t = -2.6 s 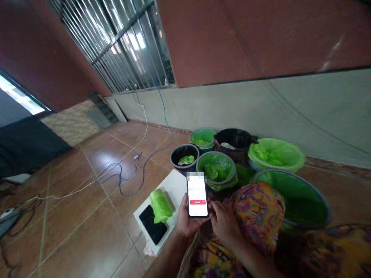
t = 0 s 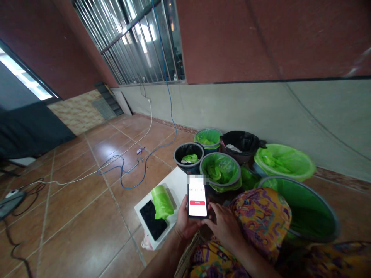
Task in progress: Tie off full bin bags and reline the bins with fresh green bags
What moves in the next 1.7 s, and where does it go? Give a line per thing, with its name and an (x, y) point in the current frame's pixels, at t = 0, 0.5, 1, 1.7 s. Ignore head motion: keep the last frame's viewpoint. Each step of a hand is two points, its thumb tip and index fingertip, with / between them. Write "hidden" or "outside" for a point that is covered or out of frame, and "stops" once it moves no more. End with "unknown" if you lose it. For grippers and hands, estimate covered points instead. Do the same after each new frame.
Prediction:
black smartphone: (197, 196) (196, 196) (194, 197) (189, 190)
left hand: (189, 196)/(205, 198) (189, 197)/(203, 197) (186, 198)/(200, 197) (184, 191)/(194, 189)
right hand: (207, 217)/(207, 207) (207, 218)/(207, 207) (205, 216)/(204, 209) (199, 204)/(200, 200)

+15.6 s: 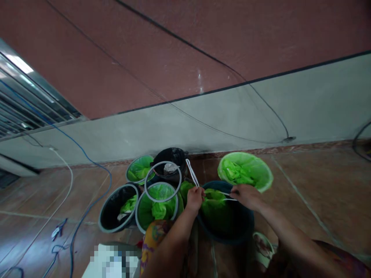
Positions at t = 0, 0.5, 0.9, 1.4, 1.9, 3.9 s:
green drawstring bin bag: (219, 210) (218, 213) (218, 214) (221, 212) (219, 208) (226, 218)
left hand: (202, 188)/(205, 193) (202, 191)/(207, 197) (204, 193)/(209, 201) (207, 192)/(213, 199) (208, 192)/(212, 196) (223, 207)/(226, 209)
right hand: (230, 194)/(231, 196) (233, 226)/(237, 225) (219, 201)/(228, 211) (219, 193)/(228, 203) (221, 187)/(227, 195) (211, 194)/(207, 190)

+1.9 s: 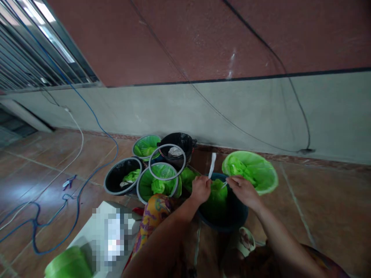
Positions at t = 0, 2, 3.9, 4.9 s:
green drawstring bin bag: (217, 198) (221, 207) stops
left hand: (209, 181)/(211, 186) (220, 198)/(222, 200) (213, 189)/(216, 191) (214, 192)/(215, 194)
right hand: (225, 179)/(228, 188) (213, 182)/(209, 179) (217, 190)/(214, 192) (220, 192)/(222, 196)

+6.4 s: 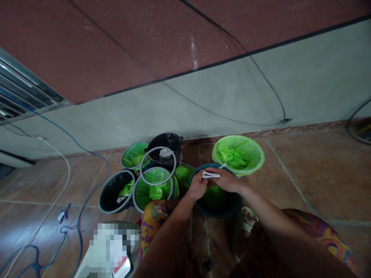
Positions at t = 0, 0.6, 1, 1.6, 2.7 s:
left hand: (211, 177)/(212, 177) (208, 180)/(208, 179) (207, 179)/(209, 174) (207, 182)/(209, 181) (212, 198)/(205, 179)
right hand: (212, 177)/(203, 177) (212, 179)/(213, 183) (211, 177)/(207, 181) (214, 177)/(211, 179) (213, 187)/(211, 189)

